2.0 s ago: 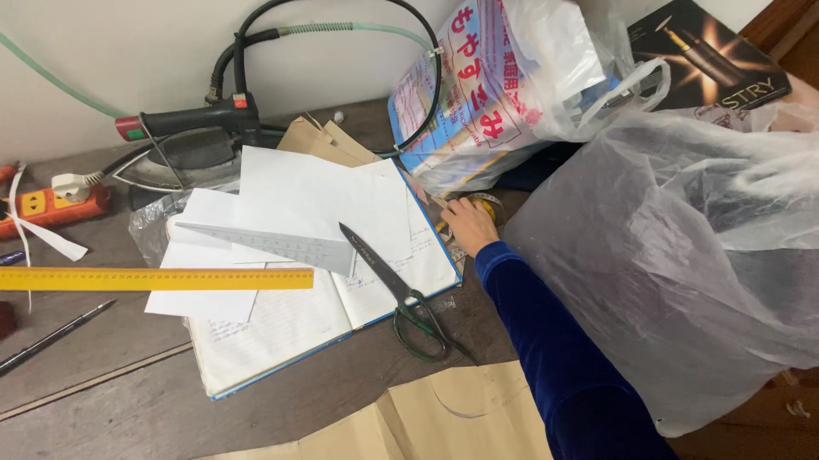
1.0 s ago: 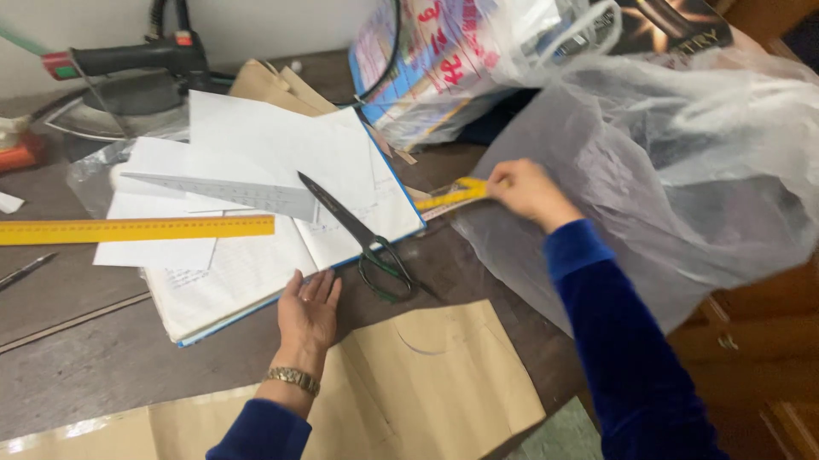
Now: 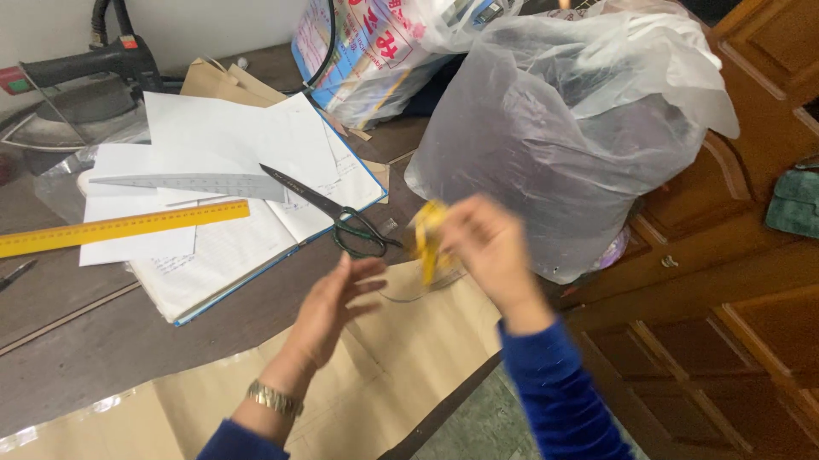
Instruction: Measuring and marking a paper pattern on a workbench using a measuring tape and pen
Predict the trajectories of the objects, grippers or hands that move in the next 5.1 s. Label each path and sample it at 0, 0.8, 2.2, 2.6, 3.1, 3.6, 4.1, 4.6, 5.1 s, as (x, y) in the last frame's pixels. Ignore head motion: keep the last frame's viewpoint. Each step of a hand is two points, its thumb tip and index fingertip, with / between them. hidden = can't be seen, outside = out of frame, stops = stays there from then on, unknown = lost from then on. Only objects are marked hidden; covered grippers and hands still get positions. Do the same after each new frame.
yellow and white measuring tape: (431, 240) (337, 364) (275, 423) (275, 421) (321, 392) (308, 405) (341, 393) (386, 390) (386, 402)
left hand: (345, 256)/(383, 264) (322, 417)/(337, 397) outside (397, 324)/(385, 309) (420, 317)/(416, 319) (437, 351)/(435, 347) (443, 346)/(441, 341) (514, 342)/(480, 342) (492, 341)/(486, 347)
right hand: (438, 232)/(445, 228) outside (443, 341)/(441, 307) (442, 340)/(440, 307) (444, 338)/(445, 305) (457, 337)/(454, 308) (521, 347)/(509, 334) stops

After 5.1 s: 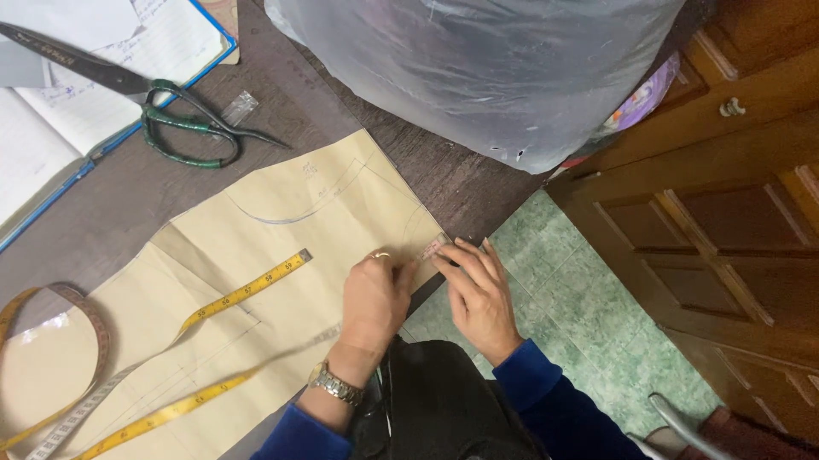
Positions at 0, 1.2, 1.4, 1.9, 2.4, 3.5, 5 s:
yellow and white measuring tape: (211, 390) (241, 381) (248, 379) (272, 367) (278, 358) (268, 369) (281, 360)
left hand: (412, 266)/(405, 273) (424, 269)/(406, 279) (424, 269)/(408, 279) (428, 263)/(409, 277) stops
right hand: (452, 274)/(432, 259) (453, 276)/(445, 246) stops

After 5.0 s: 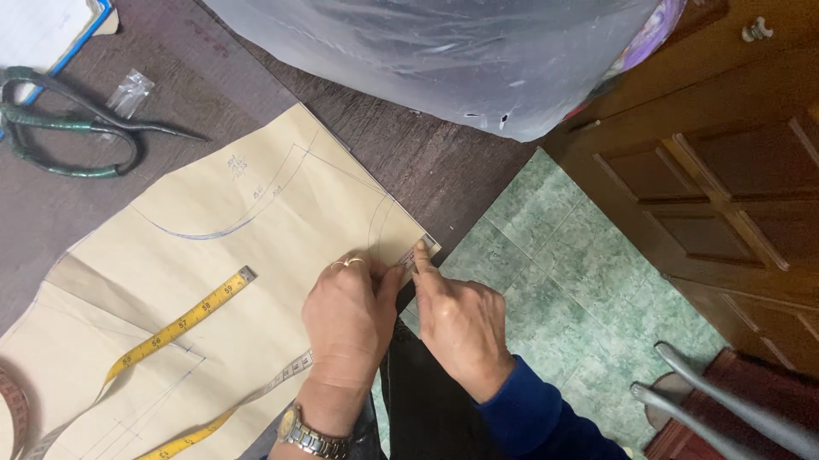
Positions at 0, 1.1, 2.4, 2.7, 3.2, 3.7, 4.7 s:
yellow and white measuring tape: (218, 422) outside outside outside outside outside outside
left hand: (397, 269)/(379, 289) (264, 420)/(252, 427) (291, 429)/(287, 395) (378, 365)/(365, 317) outside outside outside
right hand: (416, 281)/(419, 244) (427, 295)/(420, 249) (399, 306)/(410, 266) (397, 304)/(405, 266) (413, 294)/(415, 253) (384, 312)/(383, 270) (276, 454)/(238, 426)

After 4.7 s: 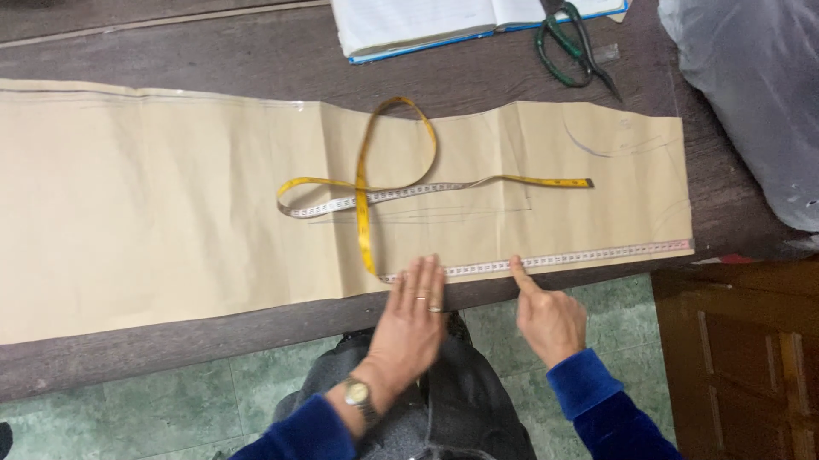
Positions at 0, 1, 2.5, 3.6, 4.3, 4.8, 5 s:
yellow and white measuring tape: (369, 256) (332, 282) (298, 284) (310, 285) (307, 281) (273, 286) (252, 289)
left hand: (443, 317)/(442, 270) (319, 298)/(320, 284) (262, 287)/(241, 292) (281, 294)/(286, 292) (347, 329)/(341, 276) (328, 327)/(311, 277) (304, 317)/(309, 277)
right hand: (529, 291)/(515, 258) (526, 291)/(511, 262) (527, 292)/(513, 260) (525, 291)/(511, 262) (529, 289)/(513, 257) (451, 283)/(442, 257) (332, 314)/(316, 281)

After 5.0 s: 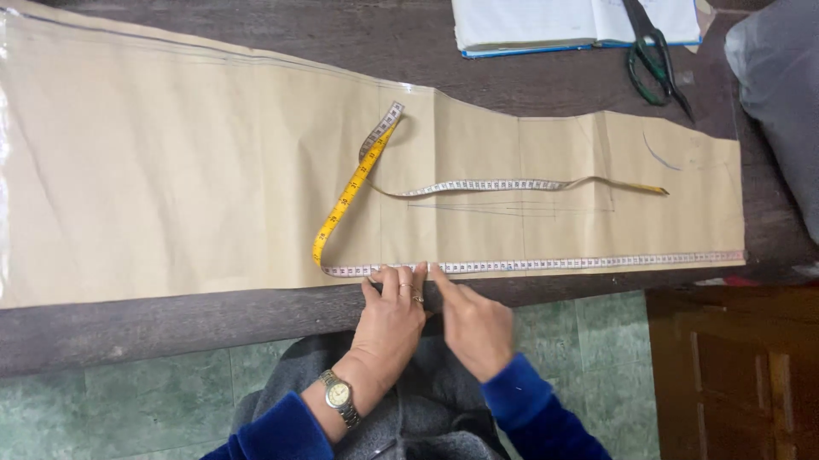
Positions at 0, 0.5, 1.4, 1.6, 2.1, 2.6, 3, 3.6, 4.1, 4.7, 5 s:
yellow and white measuring tape: (365, 270) (396, 269) (283, 271) (272, 273) (258, 273) (258, 276) (249, 274) (248, 275) (255, 279) (314, 274) (318, 273)
left hand: (413, 302)/(419, 262) (392, 311)/(376, 281) (161, 275)/(156, 258) (134, 287)/(144, 279) (104, 278)/(90, 272) (20, 290)/(17, 271) (2, 285)/(3, 267) (5, 286)/outside (2, 293)/outside (60, 283)/(28, 274) (52, 280)/(5, 272)
right hand: (449, 299)/(433, 266) (437, 304)/(427, 266) (441, 304)/(429, 268) (433, 307)/(423, 279) (438, 307)/(426, 278) (447, 303)/(436, 271) (450, 301)/(440, 272) (457, 301)/(445, 269) (453, 303)/(441, 271) (521, 298)/(509, 297) (476, 284)/(464, 289)

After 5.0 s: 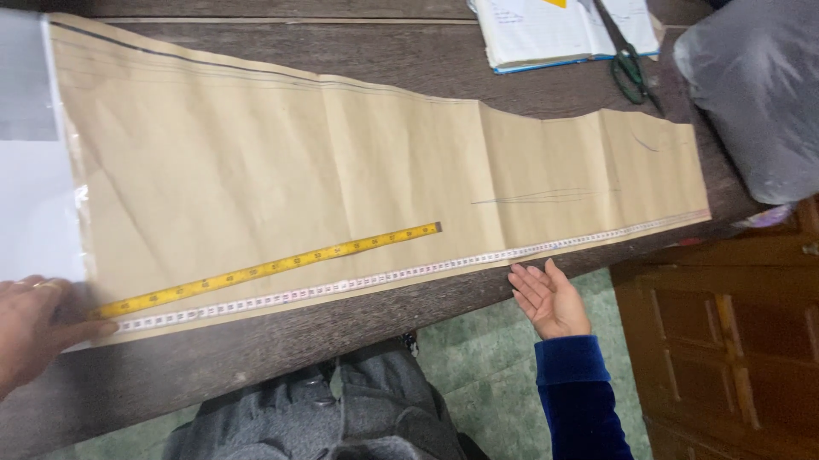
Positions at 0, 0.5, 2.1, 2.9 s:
yellow and white measuring tape: (371, 280) (360, 278) (359, 281) (336, 280)
left hand: (112, 326)/(56, 326) (108, 326)/(69, 322) (188, 319)/(151, 301) (180, 332)/(165, 299)
right hand: (548, 261)/(528, 268) (511, 249)/(521, 265) (325, 312)/(309, 284) (208, 339)/(198, 318)

